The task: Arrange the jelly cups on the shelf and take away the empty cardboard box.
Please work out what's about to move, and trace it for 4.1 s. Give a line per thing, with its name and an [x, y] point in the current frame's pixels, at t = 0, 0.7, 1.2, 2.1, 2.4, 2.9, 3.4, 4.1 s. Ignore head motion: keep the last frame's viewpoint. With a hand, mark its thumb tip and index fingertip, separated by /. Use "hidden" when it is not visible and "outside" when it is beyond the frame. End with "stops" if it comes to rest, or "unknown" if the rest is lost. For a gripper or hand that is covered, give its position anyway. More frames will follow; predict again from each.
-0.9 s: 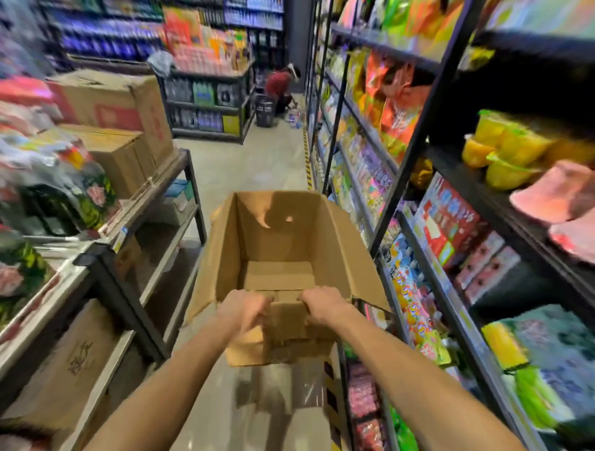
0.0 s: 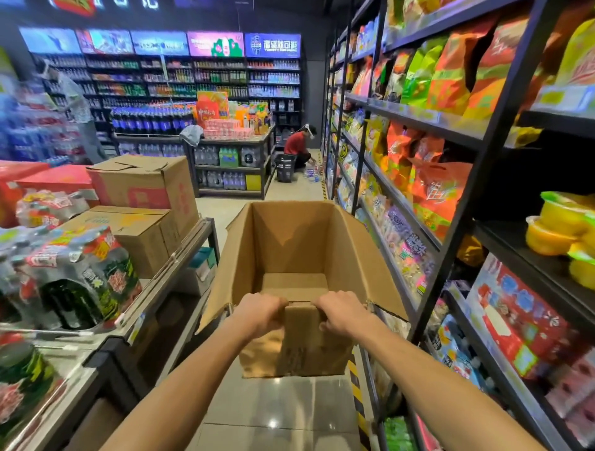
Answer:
empty open cardboard box: [296, 281] [283, 218] [275, 198] [293, 169] [291, 164] [286, 154] [289, 150] [294, 143]
left hand: [286, 320]/[289, 309] [276, 241]/[278, 238] [266, 214]/[268, 213] [285, 180]/[289, 180] [285, 172]/[288, 172] [280, 161]/[282, 162] [284, 155]/[287, 156] [289, 148]/[292, 148]
right hand: [321, 322]/[317, 309] [303, 241]/[300, 238] [286, 216]/[285, 215] [300, 184]/[299, 182] [298, 175]/[297, 174] [291, 164]/[290, 163] [295, 159]/[294, 157] [299, 150]/[298, 149]

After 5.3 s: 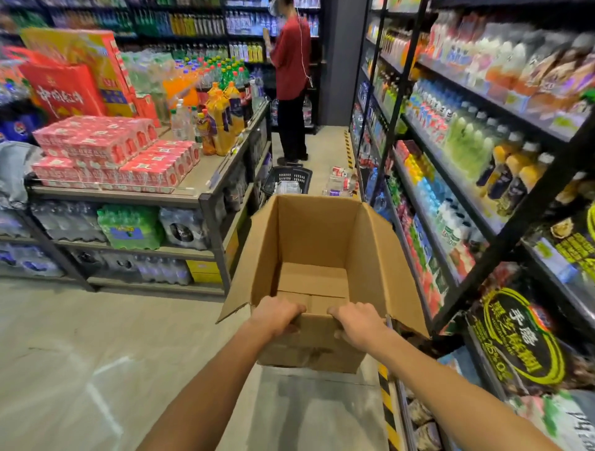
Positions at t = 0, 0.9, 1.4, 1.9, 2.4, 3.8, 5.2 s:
empty open cardboard box: [316, 276] [343, 196] [351, 194] [345, 228] [338, 259] [342, 245] [342, 242]
left hand: [298, 324]/[301, 317] [332, 220]/[333, 220] [342, 216]/[343, 217] [339, 247]/[341, 249] [332, 282]/[334, 284] [339, 271]/[340, 270] [337, 271]/[337, 267]
right hand: [336, 331]/[332, 316] [359, 225]/[353, 221] [367, 220]/[361, 218] [362, 253]/[359, 255] [354, 296]/[351, 292] [353, 273]/[350, 274] [352, 272]/[346, 265]

